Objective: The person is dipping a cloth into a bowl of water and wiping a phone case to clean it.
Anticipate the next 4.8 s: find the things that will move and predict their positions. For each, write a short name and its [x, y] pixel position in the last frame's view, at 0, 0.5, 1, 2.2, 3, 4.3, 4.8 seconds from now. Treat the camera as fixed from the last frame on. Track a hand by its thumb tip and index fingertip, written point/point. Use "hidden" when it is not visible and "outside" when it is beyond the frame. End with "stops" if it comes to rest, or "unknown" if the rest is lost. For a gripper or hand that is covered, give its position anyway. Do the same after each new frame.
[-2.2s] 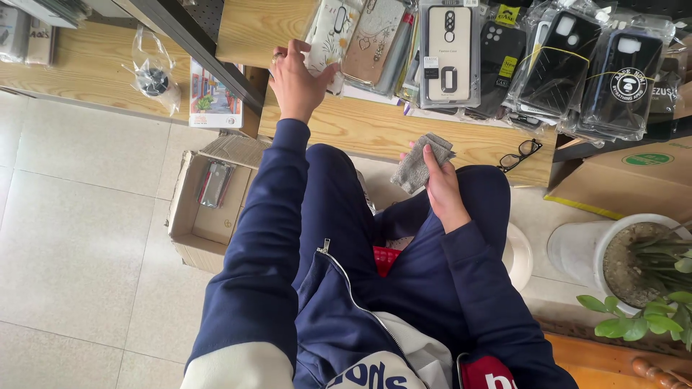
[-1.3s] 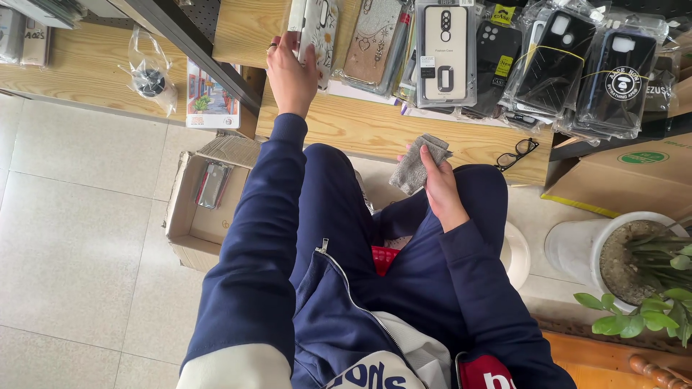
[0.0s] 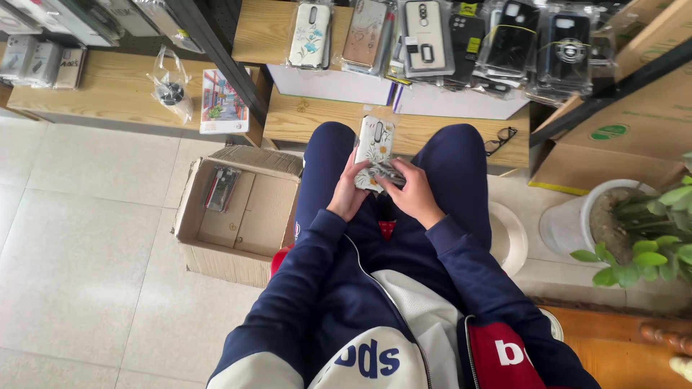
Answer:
white daisy-print phone case in plastic sleeve: [374, 151] [387, 169] [396, 172] [384, 168] [394, 177] [379, 160] [385, 166]
grey cleaning cloth: [387, 175] [411, 167] [430, 158] [396, 176] [419, 167] [389, 187] [425, 162]
left hand: [366, 163]/[357, 144] [379, 168]/[375, 152] [386, 170]/[385, 150] [365, 156]/[383, 159] [366, 159]/[388, 160] [370, 161]/[369, 144] [371, 167]/[380, 153]
right hand: [378, 176]/[384, 172] [402, 171]/[411, 161] [422, 165]/[428, 157] [396, 186]/[395, 171] [411, 174]/[413, 165] [393, 189]/[388, 176] [418, 172]/[418, 160]

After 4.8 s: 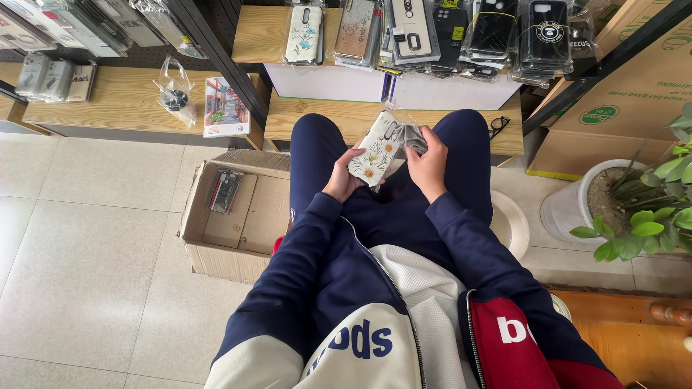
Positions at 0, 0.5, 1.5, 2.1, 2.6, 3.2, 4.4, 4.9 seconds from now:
white daisy-print phone case in plastic sleeve: [377, 148] [373, 145] [383, 155] [389, 158] [389, 163] [380, 151] [368, 141] [373, 146]
grey cleaning cloth: [414, 138] [400, 146] [413, 136] [419, 135] [413, 136] [418, 135] [398, 146] [413, 137]
left hand: [364, 147]/[373, 137] [356, 140]/[367, 135] [373, 161]/[381, 136] [380, 164]/[387, 144] [382, 172]/[393, 150] [366, 160]/[375, 139] [350, 145]/[357, 130] [355, 148]/[364, 134]
right hand: [408, 148]/[407, 137] [397, 154]/[396, 143] [409, 145]/[411, 135] [411, 143]/[414, 133] [408, 145]/[411, 134] [413, 139]/[415, 133] [392, 153]/[393, 144] [403, 146]/[408, 136]

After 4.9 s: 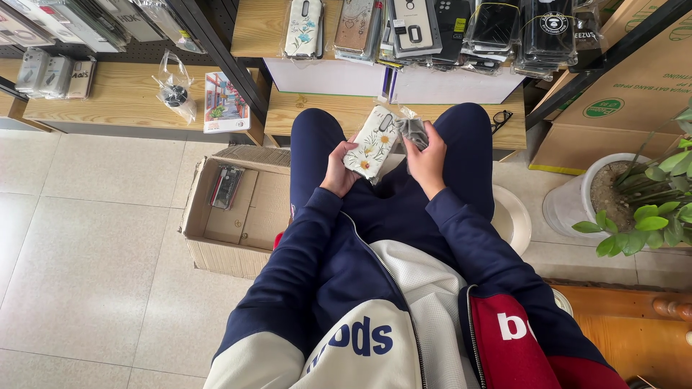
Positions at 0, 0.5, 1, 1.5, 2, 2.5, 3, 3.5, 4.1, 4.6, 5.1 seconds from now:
white daisy-print phone case in plastic sleeve: [373, 142] [359, 133] [368, 136] [379, 146] [381, 148] [380, 149] [380, 149] [375, 144] [372, 138] [363, 135] [368, 139]
grey cleaning cloth: [413, 132] [382, 156] [370, 163] [406, 136] [395, 142] [378, 154] [390, 145] [377, 156] [385, 152] [386, 153] [401, 140]
left hand: [355, 143]/[364, 129] [343, 138]/[347, 124] [350, 140]/[353, 126] [364, 131]/[380, 132] [357, 127]/[378, 132] [359, 130]/[377, 135] [356, 131]/[378, 133] [347, 125]/[369, 128] [360, 145]/[358, 125] [349, 139]/[359, 128] [352, 139]/[368, 134]
right hand: [404, 141]/[408, 131] [382, 164]/[378, 153] [378, 168]/[372, 156] [402, 147]/[400, 136] [396, 150]/[392, 137] [387, 158]/[378, 143] [394, 152]/[389, 139] [384, 159]/[379, 148] [388, 156]/[384, 145] [387, 156]/[380, 146] [396, 146]/[396, 137]

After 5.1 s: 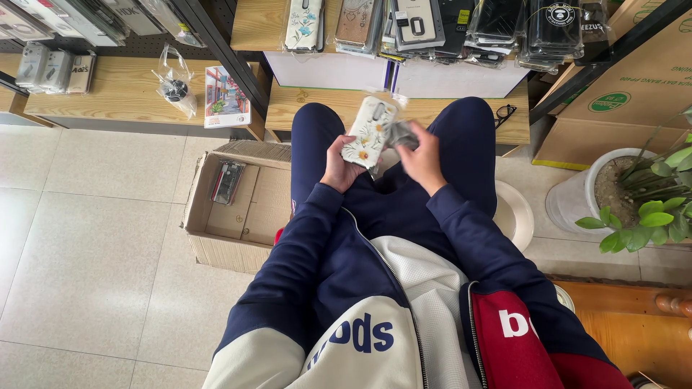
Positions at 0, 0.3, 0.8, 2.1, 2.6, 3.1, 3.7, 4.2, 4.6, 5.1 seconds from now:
white daisy-print phone case in plastic sleeve: [369, 133] [375, 136] [387, 151] [387, 148] [386, 151] [381, 144] [372, 138] [386, 149] [377, 137] [383, 148]
grey cleaning cloth: [402, 135] [405, 133] [421, 122] [424, 123] [400, 131] [385, 145] [369, 160] [412, 127] [371, 161] [408, 129]
left hand: [352, 133]/[368, 128] [359, 137]/[376, 129] [378, 159]/[386, 130] [375, 158]/[386, 131] [381, 163]/[389, 132] [368, 128]/[376, 133] [338, 124]/[368, 126] [360, 129]/[385, 135] [346, 126]/[369, 129] [361, 128]/[380, 132]
right hand: [397, 141]/[397, 131] [401, 142]/[400, 131] [413, 128]/[417, 120] [416, 128]/[420, 123] [402, 141]/[401, 131] [390, 149]/[385, 137] [372, 165]/[365, 155] [407, 137]/[409, 124] [375, 162]/[368, 149] [407, 138]/[407, 125]

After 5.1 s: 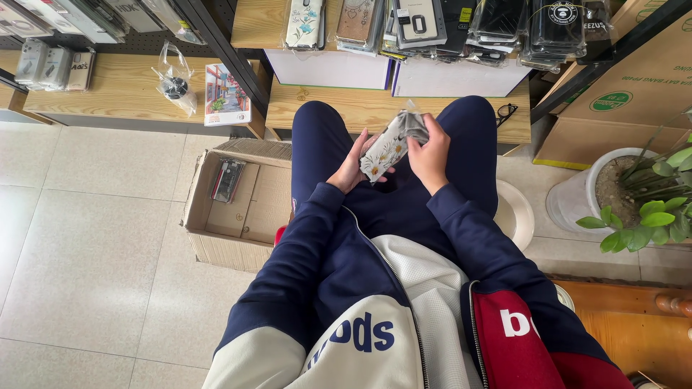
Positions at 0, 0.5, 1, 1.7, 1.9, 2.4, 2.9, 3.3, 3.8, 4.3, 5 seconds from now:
white daisy-print phone case in plastic sleeve: [386, 147] [380, 137] [369, 129] [370, 129] [378, 135] [389, 147] [389, 152] [382, 135] [376, 126] [384, 135] [388, 140]
grey cleaning cloth: [412, 128] [402, 134] [396, 141] [402, 136] [425, 122] [424, 123] [416, 125] [405, 132] [384, 153] [414, 124] [421, 123]
left hand: [364, 126]/[383, 131] [360, 127]/[378, 133] [345, 126]/[363, 127] [347, 125]/[364, 126] [356, 127]/[375, 131] [379, 140]/[390, 131] [383, 147]/[392, 133] [375, 141]/[369, 126] [368, 126]/[361, 118] [376, 131]/[378, 126] [376, 132]/[385, 140]
right hand: [411, 137]/[411, 124] [400, 142]/[399, 129] [393, 148]/[391, 138] [396, 141]/[398, 133] [414, 127]/[419, 121] [413, 126]/[418, 120] [409, 130]/[413, 124] [398, 140]/[399, 130] [393, 153]/[387, 142] [412, 136]/[412, 124] [421, 133]/[420, 116]

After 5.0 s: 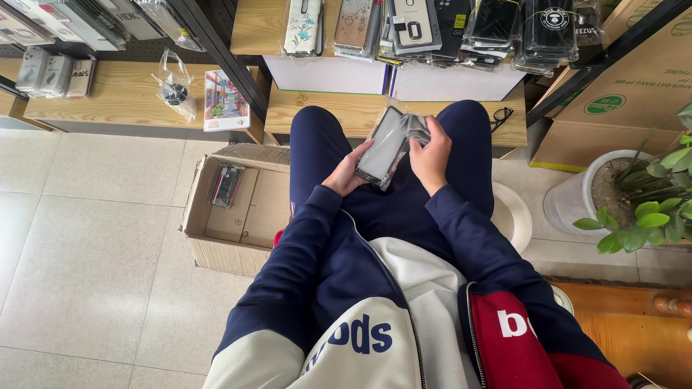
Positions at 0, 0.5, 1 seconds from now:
grey cleaning cloth: [415, 129] [397, 140] [387, 148]
right hand: [415, 138]/[414, 123] [396, 150]/[395, 131] [393, 155]/[389, 137]

